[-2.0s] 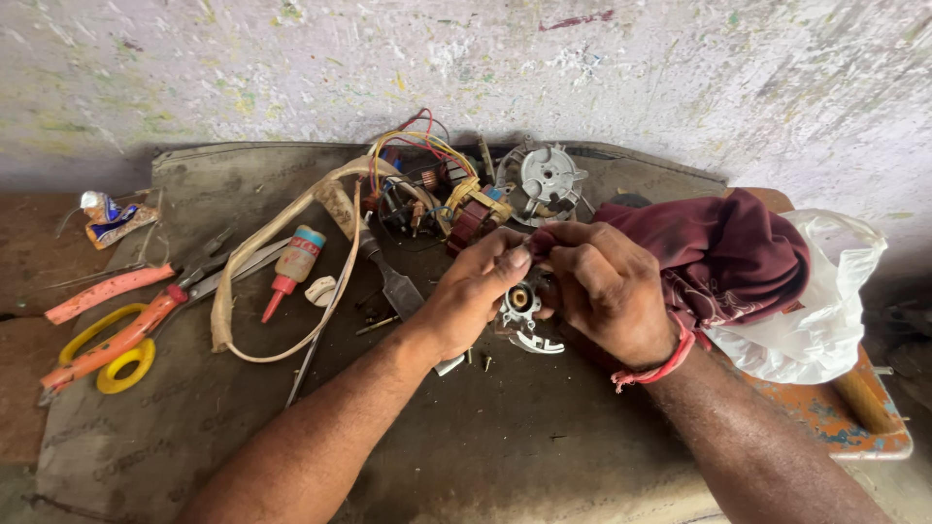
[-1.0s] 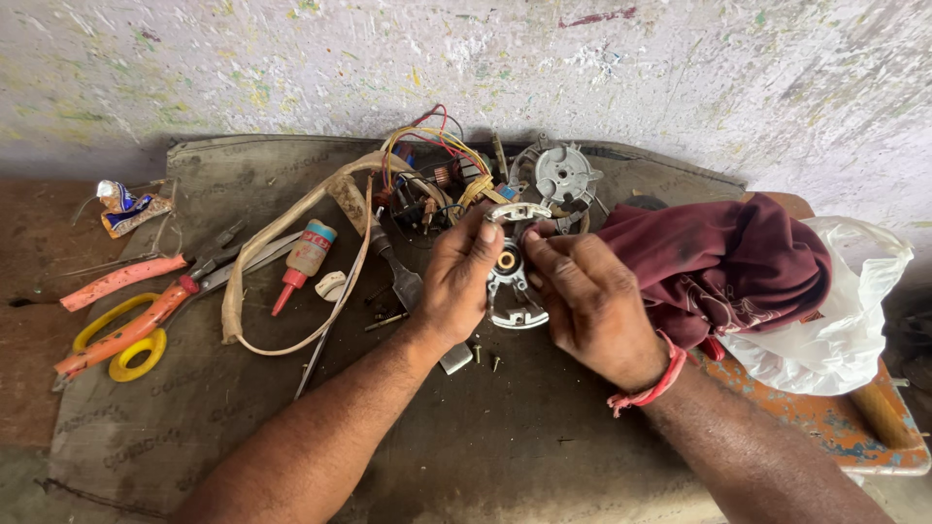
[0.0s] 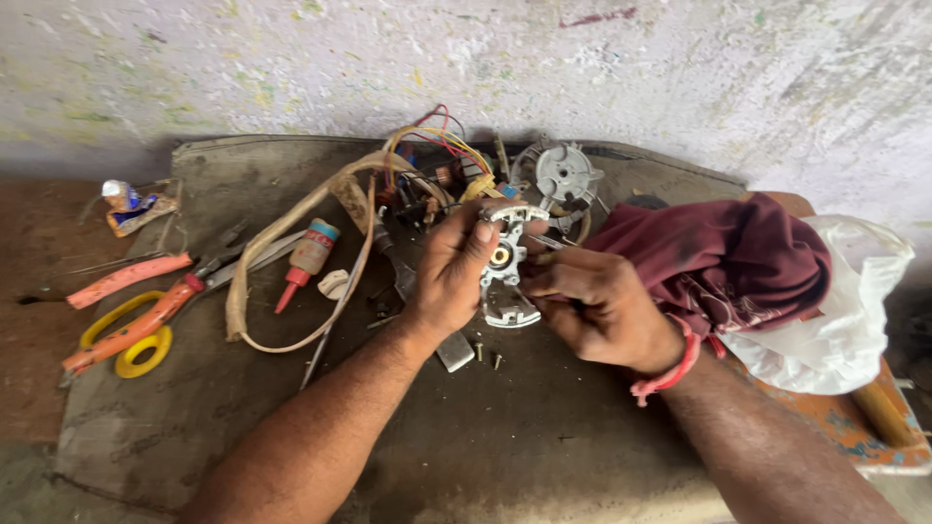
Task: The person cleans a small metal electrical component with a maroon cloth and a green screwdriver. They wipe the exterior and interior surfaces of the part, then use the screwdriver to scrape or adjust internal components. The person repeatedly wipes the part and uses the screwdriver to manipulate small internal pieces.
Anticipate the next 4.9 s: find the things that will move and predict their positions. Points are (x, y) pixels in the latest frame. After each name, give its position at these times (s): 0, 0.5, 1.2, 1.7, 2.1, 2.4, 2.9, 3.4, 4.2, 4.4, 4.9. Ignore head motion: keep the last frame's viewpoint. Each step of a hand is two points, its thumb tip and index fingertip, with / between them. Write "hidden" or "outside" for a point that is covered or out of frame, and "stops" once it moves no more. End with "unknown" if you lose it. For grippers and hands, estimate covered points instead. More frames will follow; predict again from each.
silver metal motor end bracket: (507, 265) (506, 262) (520, 253) (530, 253) (522, 262) (524, 254) (532, 273) (529, 268) (527, 264) (531, 264) (529, 273)
maroon cloth: (717, 262) (716, 264) (722, 263) (721, 265) (725, 267) (719, 265) (719, 264) (720, 268) (706, 241) (740, 220) (734, 243)
left hand: (490, 225)/(519, 207) (485, 223)/(515, 203) (516, 239)/(516, 193) (532, 246)/(532, 207) (522, 236)/(524, 202) (517, 233)/(522, 203) (540, 257)/(545, 220) (525, 253)/(532, 210) stops
right hand: (557, 307)/(530, 294) (532, 290)/(518, 248) (569, 312)/(566, 310) (546, 327)/(509, 297) (563, 303)/(564, 283) (544, 337)/(504, 295) (546, 336)/(553, 317) (532, 362)/(518, 283) (811, 117)/(823, 117) (924, 58)/(898, 54) (622, 230)/(628, 224)

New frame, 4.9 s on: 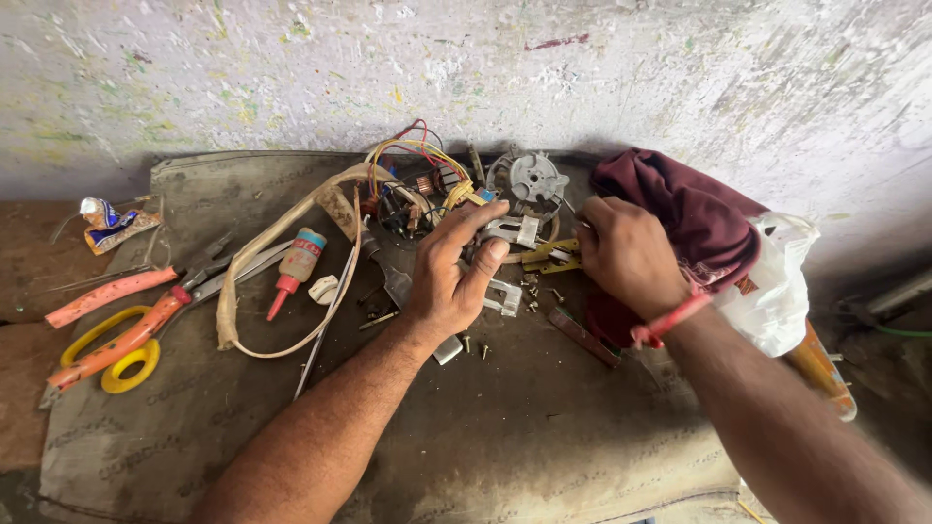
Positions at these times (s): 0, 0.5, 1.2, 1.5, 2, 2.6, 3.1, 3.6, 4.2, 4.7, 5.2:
silver metal motor end bracket: (507, 259) (503, 259) (524, 280) (527, 295) (513, 286) (507, 288) stops
green-handled screwdriver: hidden hidden (640, 267) (650, 269) (626, 241) (569, 250) (557, 258) (547, 257) (560, 241) (558, 242) (552, 255)
left hand: (504, 243)/(501, 206) (502, 247)/(496, 204) (524, 283)/(526, 224) (527, 285)/(526, 248) (525, 281)/(486, 270) (505, 262)/(484, 279) (499, 268)/(476, 280) stops
right hand: (582, 225)/(587, 220) (608, 205)/(618, 201) (677, 298)/(685, 281) (695, 288)/(695, 276) (569, 258)/(567, 249) (530, 278)/(534, 265) (522, 288)/(527, 274) (511, 283)/(518, 276) (516, 276)/(515, 271) (519, 277)/(519, 273) (515, 282)/(524, 275)

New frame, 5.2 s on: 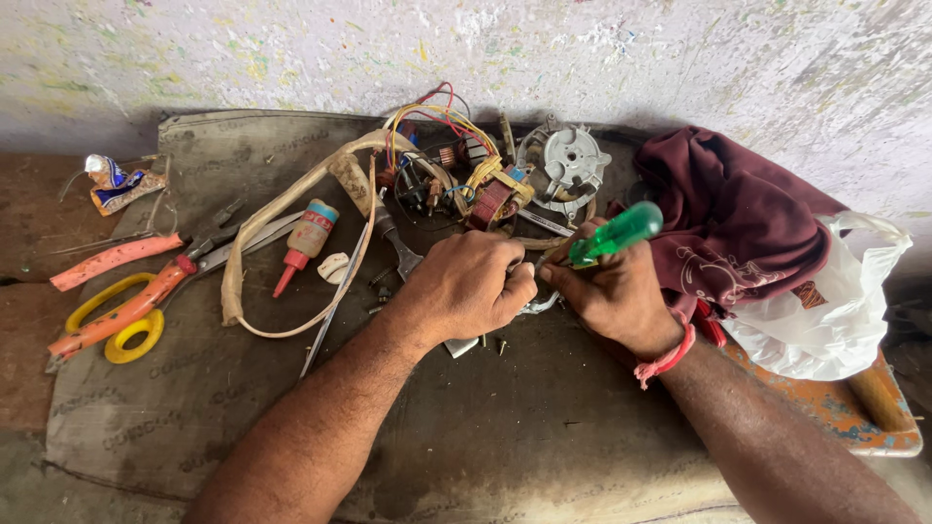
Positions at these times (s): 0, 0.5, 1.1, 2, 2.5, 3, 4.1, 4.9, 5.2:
green-handled screwdriver: (591, 249) (595, 235) (614, 226) (611, 242) (617, 276) (626, 273) (625, 267) (611, 271) (604, 284)
left hand: (528, 269)/(503, 277) (528, 276)/(501, 283) (541, 297)/(507, 281) (534, 362)/(518, 289) (541, 353)/(528, 252) stops
right hand: (545, 276)/(556, 269) (545, 276)/(552, 270) (563, 264)/(574, 259) (563, 264)/(575, 255) (570, 283)/(581, 271) (574, 286)/(585, 268) (569, 282)/(578, 269) (557, 279)/(564, 268) (557, 288)/(566, 276)

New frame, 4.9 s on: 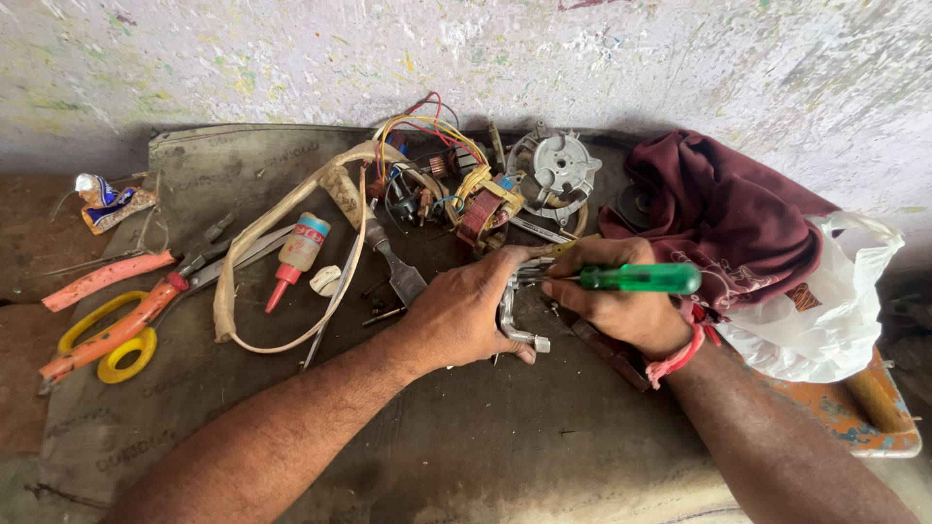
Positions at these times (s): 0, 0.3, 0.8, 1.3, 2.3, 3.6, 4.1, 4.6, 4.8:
silver metal motor end bracket: (517, 301) (516, 302) (526, 280) (521, 282) (506, 289) stops
green-handled screwdriver: (601, 278) (595, 292) (623, 285) (586, 322) (591, 317) (587, 293) (584, 303) (575, 322) (589, 291)
left hand: (533, 363)/(527, 256) (532, 360)/(523, 256) (498, 309)/(537, 251) (514, 303)/(535, 243) (495, 280)/(523, 245) (479, 279)/(527, 235) stops
right hand: (548, 287)/(555, 276) (548, 296)/(558, 285) (569, 304)/(577, 294) (551, 332)/(550, 315) (546, 326)/(553, 313) (533, 303)/(544, 296) (530, 303)/(542, 298) (525, 304)/(537, 298) (528, 293)/(540, 297)

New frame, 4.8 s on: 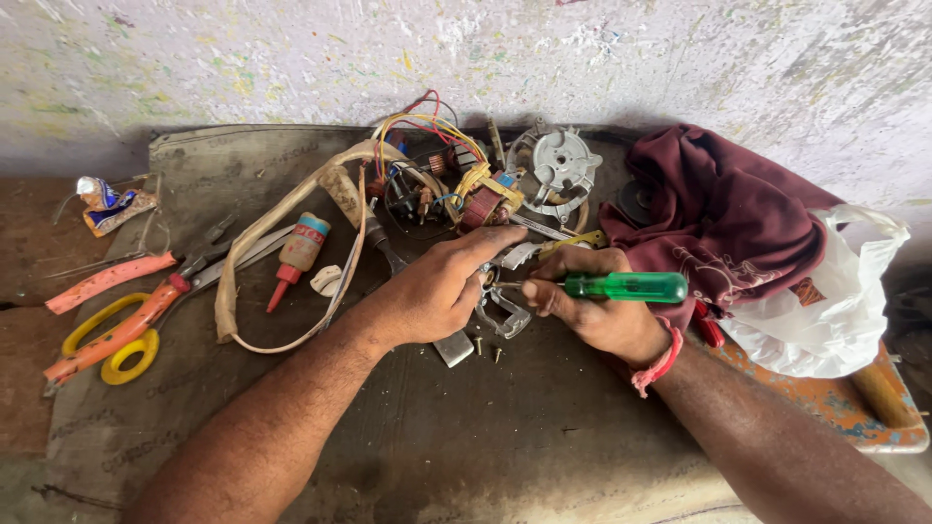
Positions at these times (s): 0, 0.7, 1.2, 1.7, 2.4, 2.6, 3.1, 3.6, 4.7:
green-handled screwdriver: (587, 287) (568, 355) (576, 347) (565, 363) (591, 311) (580, 336) (570, 356) (583, 290) (371, 155)
left hand: (476, 276)/(520, 228) (473, 280)/(522, 228) (471, 280)/(527, 236) (469, 283)/(527, 236) (475, 281)/(525, 231) (470, 286)/(524, 229) (466, 285)/(520, 225) (473, 288)/(522, 224) (489, 308)/(518, 238)
right hand: (526, 290)/(538, 293) (541, 338)/(516, 306) (542, 350)/(521, 303) (539, 349)/(512, 315) (526, 310)/(518, 293) (522, 328)/(510, 306) (525, 350)/(504, 325) (523, 300)/(515, 290) (434, 179)/(384, 160)

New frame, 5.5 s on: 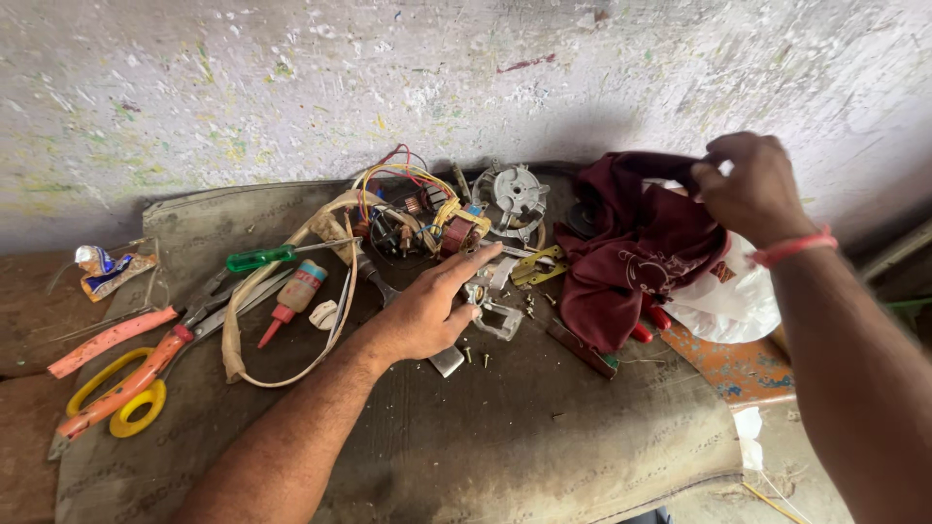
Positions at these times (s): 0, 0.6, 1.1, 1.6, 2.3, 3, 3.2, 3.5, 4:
silver metal motor end bracket: (492, 294) (501, 287) (508, 287) (504, 284) (505, 278) (500, 279) (507, 280) (510, 282) (517, 285)
left hand: (474, 310)/(498, 243) (491, 306)/(507, 251) (498, 310)/(501, 252) (489, 307)/(496, 251) (495, 312)/(499, 245) (489, 313)/(491, 247) (495, 314)/(496, 245) stops
right hand: (697, 168)/(703, 158) (516, 308)/(506, 289) (517, 312)/(507, 293) (524, 321)/(511, 301) (518, 317)/(513, 301) (525, 323)/(501, 304) (541, 304)/(530, 287) (541, 296)/(538, 283) (521, 302)/(510, 283)

